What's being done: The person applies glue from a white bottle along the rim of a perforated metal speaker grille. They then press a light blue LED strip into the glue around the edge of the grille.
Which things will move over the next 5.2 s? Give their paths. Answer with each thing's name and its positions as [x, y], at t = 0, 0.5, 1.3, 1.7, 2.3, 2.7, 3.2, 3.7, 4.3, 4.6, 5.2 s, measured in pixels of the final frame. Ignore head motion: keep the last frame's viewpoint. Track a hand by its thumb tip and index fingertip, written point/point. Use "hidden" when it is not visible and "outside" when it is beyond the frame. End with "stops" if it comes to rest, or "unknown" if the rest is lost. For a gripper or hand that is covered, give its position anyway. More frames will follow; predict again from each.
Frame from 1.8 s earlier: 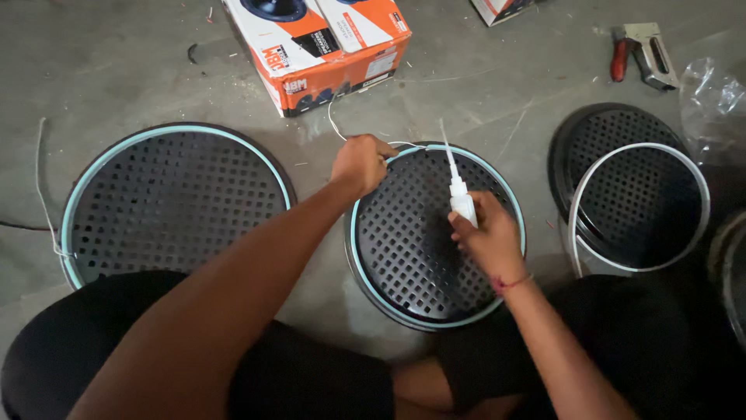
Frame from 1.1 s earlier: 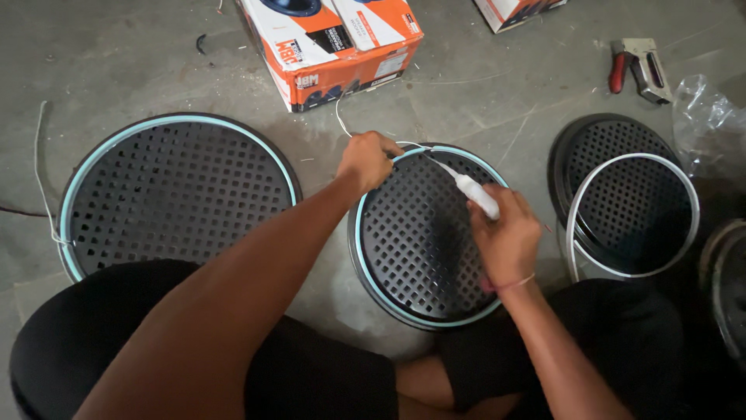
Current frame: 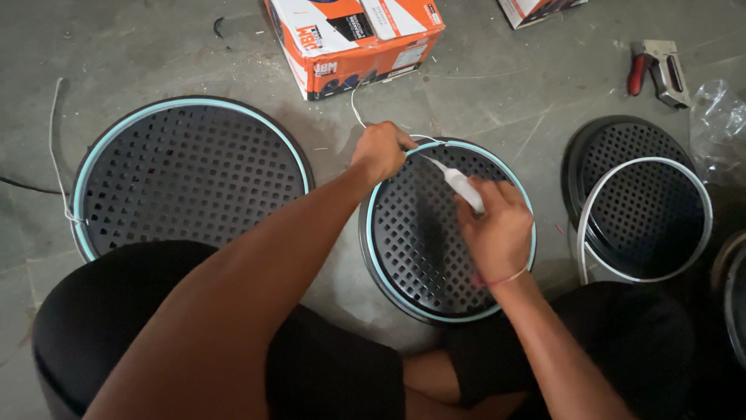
white glue bottle with long nozzle: [464, 189] [440, 211] [446, 231] [552, 218] [605, 191] [604, 191] [598, 194] [598, 195] [596, 193] [594, 192] [587, 193]
left hand: [397, 154]/[414, 143] [403, 153]/[416, 142] [400, 153]/[416, 142] [397, 155]/[410, 144] [391, 158]/[407, 148] [396, 156]/[408, 145] [389, 156]/[427, 146] stops
right hand: [463, 197]/[471, 181] [442, 222]/[446, 203] [448, 244]/[456, 226] [551, 232]/[559, 215] [601, 200]/[608, 180] [603, 196]/[607, 180] [599, 198]/[598, 182] [597, 201]/[600, 183] [596, 199]/[598, 181] [595, 198]/[599, 181] [587, 198]/[591, 183]

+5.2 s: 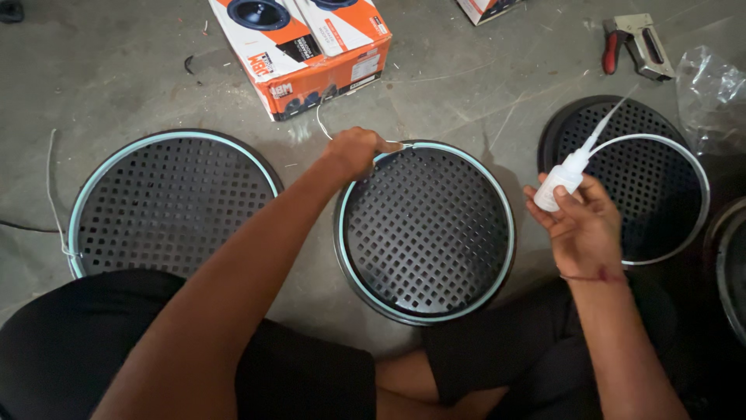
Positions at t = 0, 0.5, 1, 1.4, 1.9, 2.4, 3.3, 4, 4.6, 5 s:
white glue bottle with long nozzle: [558, 183] [547, 188] [531, 195] [537, 208] [522, 206] [478, 211] [461, 222] stops
black perforated speaker grille with light blue LED strip: [425, 232] [426, 234] [422, 232] [392, 245] [392, 255] [392, 254] [398, 255] stops
left hand: [363, 164]/[401, 148] [360, 160]/[379, 139] [338, 184]/[326, 194] [332, 145]/[322, 156] [363, 153]/[354, 154] [357, 168]/[375, 163] [356, 172]/[375, 163] [354, 167]/[361, 167] [348, 174]/[362, 171] [352, 174]/[367, 167]
right hand: [557, 189]/[563, 172] [547, 187]/[548, 174] [527, 192]/[528, 183] [534, 205]/[539, 194] [520, 210]/[530, 195] [474, 216]/[477, 202] [453, 229]/[460, 209] stops

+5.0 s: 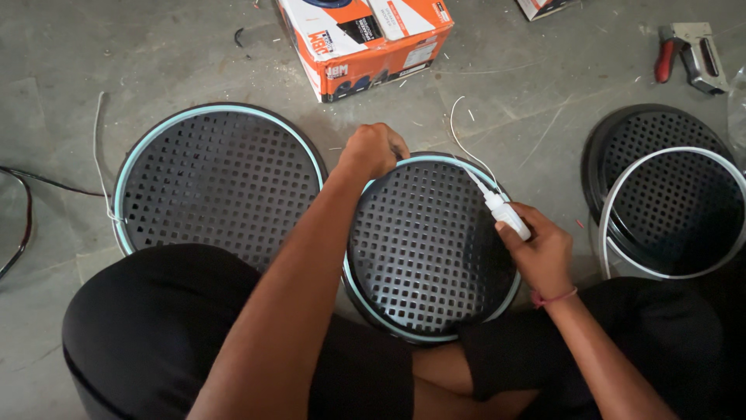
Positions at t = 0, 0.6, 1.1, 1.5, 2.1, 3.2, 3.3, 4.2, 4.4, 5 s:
white glue bottle with long nozzle: [508, 217] [475, 191] [460, 192] [456, 194] [451, 196] [533, 200] [534, 200] [554, 164] [547, 163] [547, 161]
right hand: [499, 222]/[508, 206] [477, 204]/[483, 185] [465, 207]/[469, 185] [463, 208]/[464, 187] [459, 211]/[458, 190] [529, 205]/[538, 198] [529, 204]/[538, 198] [541, 167]/[556, 150] [532, 163]/[549, 148] [517, 208]/[514, 209]

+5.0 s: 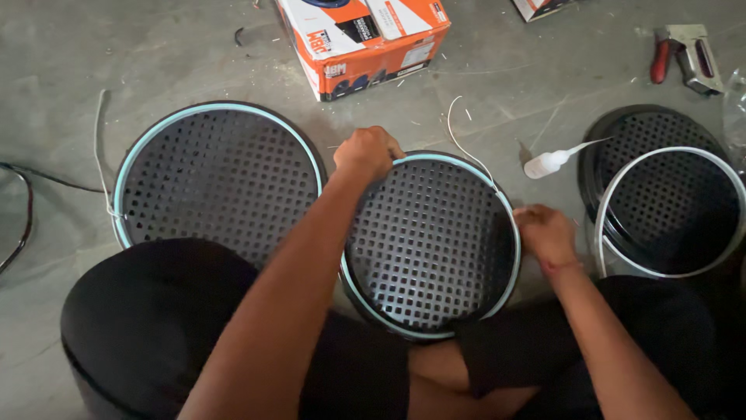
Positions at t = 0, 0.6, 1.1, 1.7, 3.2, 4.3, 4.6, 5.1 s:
left hand: [386, 162]/[401, 156] [395, 156]/[410, 154] [365, 200]/[357, 187] [377, 154]/[374, 145] [397, 157]/[412, 155] [394, 161]/[406, 158] [393, 161]/[409, 155] [390, 156]/[407, 154]
right hand: [514, 211]/[512, 211] [524, 228]/[515, 233] [506, 191]/[509, 199] [509, 213]/[514, 239] [456, 167]/[443, 160] [474, 178]/[469, 169] [562, 189]/[578, 174] [530, 160]/[541, 141]

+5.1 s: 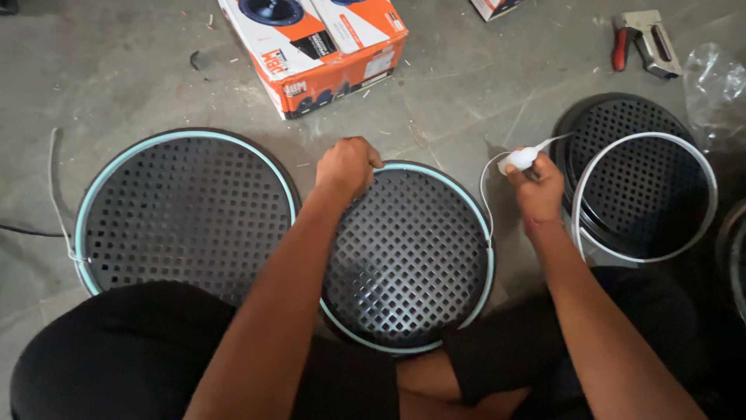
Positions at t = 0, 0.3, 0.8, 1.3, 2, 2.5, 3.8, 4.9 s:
white glue bottle with long nozzle: [518, 161] [482, 183] [457, 196] [450, 196] [517, 176] [525, 173] [531, 173] [531, 173]
left hand: [363, 168]/[380, 164] [363, 167]/[380, 164] [364, 169]/[380, 165] [363, 172]/[380, 166] [363, 170]/[379, 166] [362, 166]/[379, 162] [334, 225]/[331, 223] [334, 212]/[327, 216]
right hand: [503, 162]/[512, 141] [479, 196]/[492, 167] [460, 206]/[465, 188] [454, 207]/[453, 190] [507, 185]/[524, 167] [510, 174]/[529, 157] [411, 158]/[410, 151] [429, 155]/[427, 148]

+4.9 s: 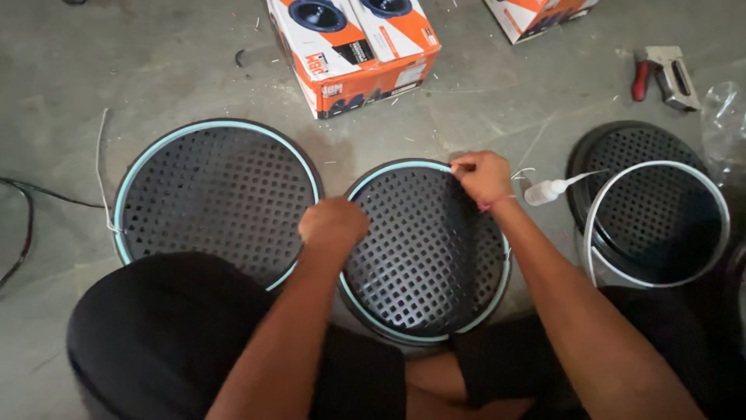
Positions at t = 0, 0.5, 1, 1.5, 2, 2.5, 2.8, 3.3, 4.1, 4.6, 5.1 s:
white glue bottle with long nozzle: [544, 192] [544, 192] [544, 192] [544, 192] [544, 192] [544, 192] [543, 188] [522, 214] [511, 234] stops
black perforated speaker grille with light blue LED strip: [423, 251] [411, 242] [411, 256] stops
left hand: [351, 212]/[342, 216] [343, 183]/[333, 218] [368, 169]/[347, 189] [387, 179]/[398, 176] [410, 181]/[430, 178] [413, 183]/[428, 177] [413, 182]/[428, 176] [411, 175]/[428, 174] stops
right hand: [445, 165]/[444, 159] [452, 165]/[451, 163] [482, 206]/[480, 201] [474, 198]/[469, 189] [476, 199]/[470, 191] [529, 214]/[529, 207] [532, 194]/[556, 177] [515, 222]/[525, 207] [508, 248]/[518, 233] stops

